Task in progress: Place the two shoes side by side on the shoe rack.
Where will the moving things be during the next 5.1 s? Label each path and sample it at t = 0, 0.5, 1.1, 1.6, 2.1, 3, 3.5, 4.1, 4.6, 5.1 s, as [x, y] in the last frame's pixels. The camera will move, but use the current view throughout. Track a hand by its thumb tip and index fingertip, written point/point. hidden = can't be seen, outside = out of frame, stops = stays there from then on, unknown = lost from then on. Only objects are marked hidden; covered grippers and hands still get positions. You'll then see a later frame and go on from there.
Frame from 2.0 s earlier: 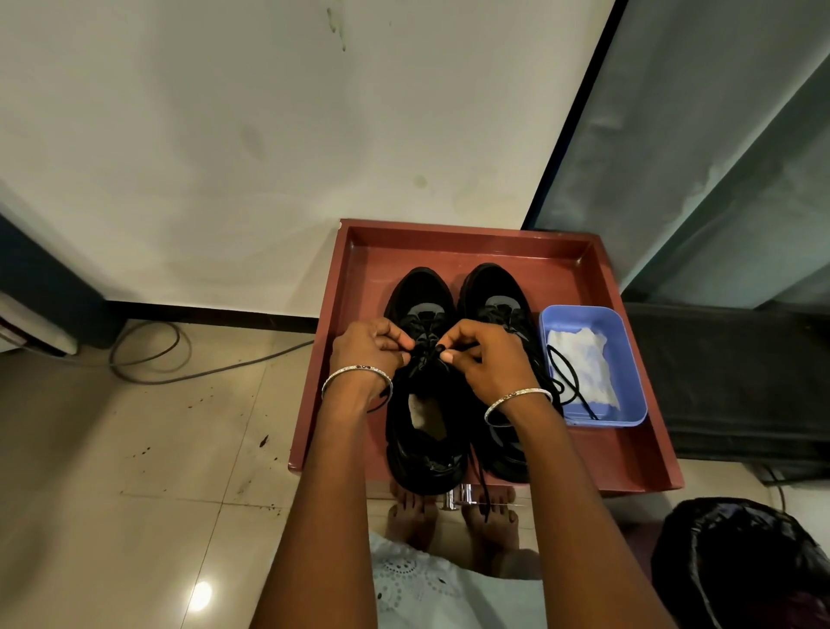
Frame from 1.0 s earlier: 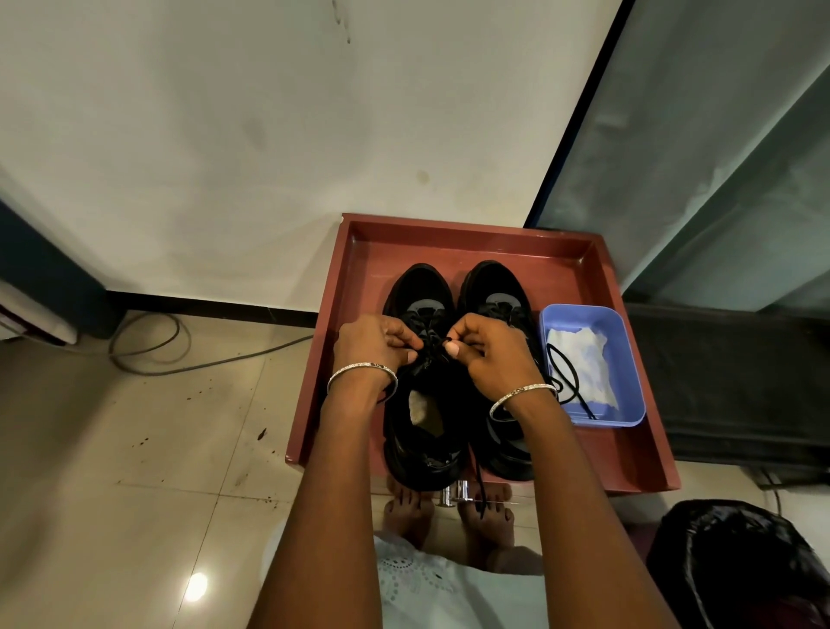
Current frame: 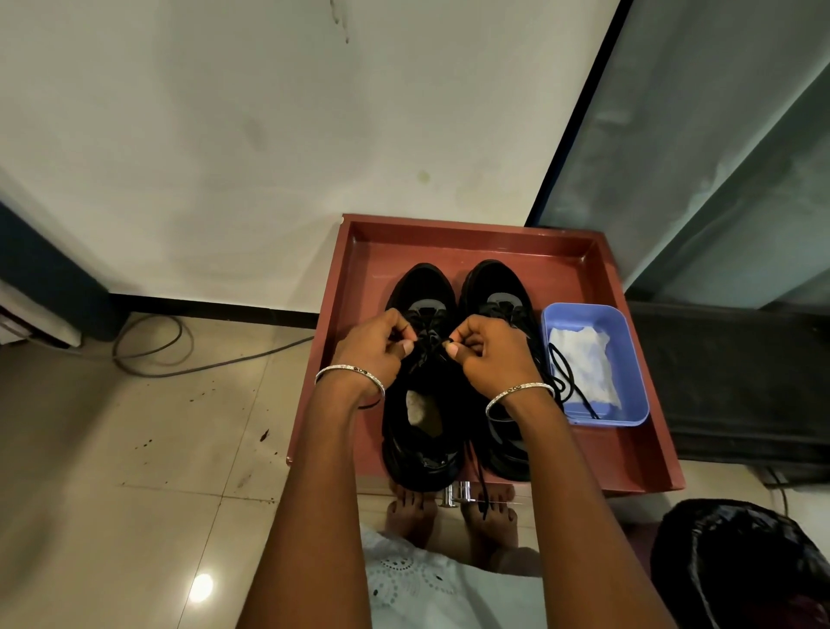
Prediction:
black shoelace: [429, 341] [431, 341] [429, 341] [429, 339] [427, 354] [515, 236] [503, 250] [410, 313] [436, 173] [428, 233]
left hand: [408, 345]/[413, 342] [405, 336]/[412, 334] [408, 348]/[414, 340] [407, 343]/[412, 339] [417, 379]/[400, 358] [472, 390]/[423, 342] [430, 371]/[399, 386] [382, 177]/[412, 252] outside unknown
right hand: [447, 348]/[450, 349] [452, 350]/[452, 350] [448, 350]/[447, 347] [447, 343]/[447, 345] [473, 354]/[499, 409] [614, 43]/[609, 57] [662, 39]/[555, 121] [419, 411]/[469, 403] [405, 395]/[449, 395] [448, 408]/[457, 410]

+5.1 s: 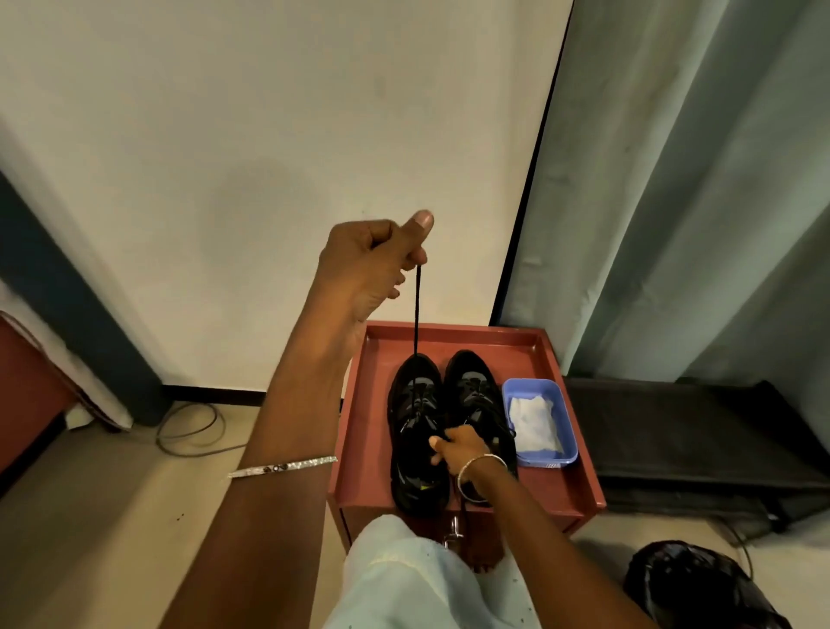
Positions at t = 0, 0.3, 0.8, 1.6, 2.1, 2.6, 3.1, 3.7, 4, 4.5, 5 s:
black shoelace: [416, 337] [423, 364] [422, 386] [438, 349] [438, 337] [442, 344] [425, 339] [475, 276] [469, 267] [437, 308] [442, 336]
left hand: [429, 211]/[424, 258] [450, 254]/[451, 295] [439, 248]/[439, 248] [460, 203]/[460, 200] [462, 190]/[461, 192] [489, 234]/[493, 229] [480, 238]/[469, 237] [447, 266]/[466, 257] [455, 246]/[454, 262] [300, 266]/[306, 272] [408, 333]/[395, 332]
right hand: [435, 446]/[442, 449] [500, 402]/[489, 392] [539, 278]/[495, 261] [467, 210]/[471, 228] [474, 195]/[467, 218] [478, 240]/[470, 241] [486, 222]/[462, 244] [485, 234]/[496, 244] [465, 280]/[464, 295] [569, 303]/[561, 322] [461, 295]/[453, 305]

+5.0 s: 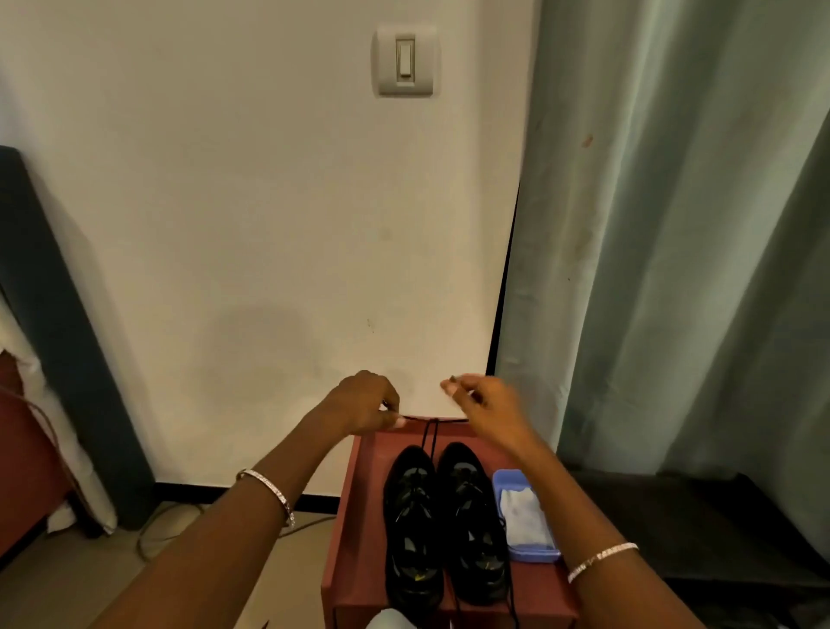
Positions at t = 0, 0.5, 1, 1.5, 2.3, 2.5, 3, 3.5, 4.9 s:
black shoelace: [432, 420] [418, 504] [417, 501] [419, 504] [421, 512] [422, 513] [427, 496] [423, 499] [425, 483]
left hand: [405, 418]/[394, 417] [255, 498]/[262, 504] [387, 492]/[393, 486] [402, 506]/[402, 509] [390, 509]/[397, 508] [392, 505]/[394, 506] [422, 487]/[412, 512] [395, 480]/[405, 482] [425, 480]/[420, 478]
right hand: [446, 386]/[441, 394] [566, 529]/[566, 540] [480, 510]/[483, 509] [439, 508]/[437, 513] [447, 516]/[447, 519] [451, 516]/[449, 518] [430, 495]/[427, 512] [447, 483]/[437, 484] [427, 480]/[425, 479]

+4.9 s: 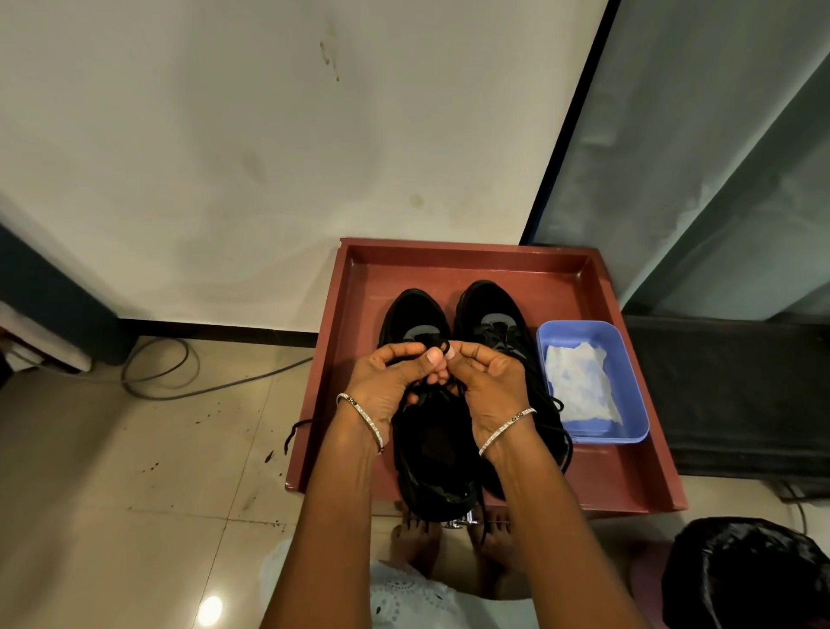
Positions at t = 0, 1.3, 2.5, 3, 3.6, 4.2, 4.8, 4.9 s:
black sneaker: [428, 402] [431, 405] [429, 405] [429, 405] [432, 403] [427, 409] [430, 392] [429, 385]
black shoelace: [441, 357] [441, 363] [431, 378] [435, 389] [437, 389] [440, 399] [438, 387] [437, 383]
left hand: [441, 353]/[433, 348] [431, 358]/[423, 359] [429, 357]/[422, 359] [399, 364]/[393, 367] [396, 363]/[391, 367] [438, 456]/[427, 444] [477, 490]/[434, 441] [478, 494]/[441, 451]
right hand: [443, 351]/[440, 349] [450, 320]/[441, 339] [446, 370]/[450, 383] [484, 381]/[491, 388] [489, 386]/[481, 394] [540, 477]/[552, 453] [526, 481]/[529, 433] [530, 485]/[531, 438]

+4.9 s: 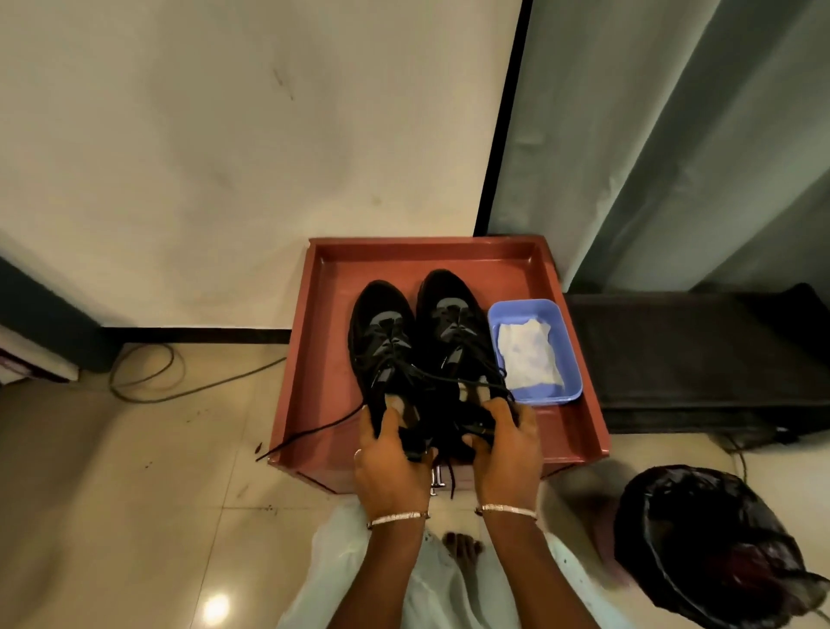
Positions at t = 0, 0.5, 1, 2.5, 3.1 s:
black sneaker: [389, 364] [374, 327] [471, 176] [642, 292] [643, 299]
black sneaker: [460, 355] [454, 326] [605, 188] [696, 308] [707, 305]
black shoelace: [396, 362] [381, 326] [486, 156] [657, 287] [657, 295]
left hand: [435, 455]/[402, 420] [412, 443]/[396, 406] [558, 362]/[505, 288] [682, 364]/[667, 348] [682, 379]/[670, 353]
right hand: [480, 444]/[479, 404] [452, 430]/[465, 397] [624, 344]/[654, 300] [723, 390]/[729, 375] [750, 389]/[749, 362]

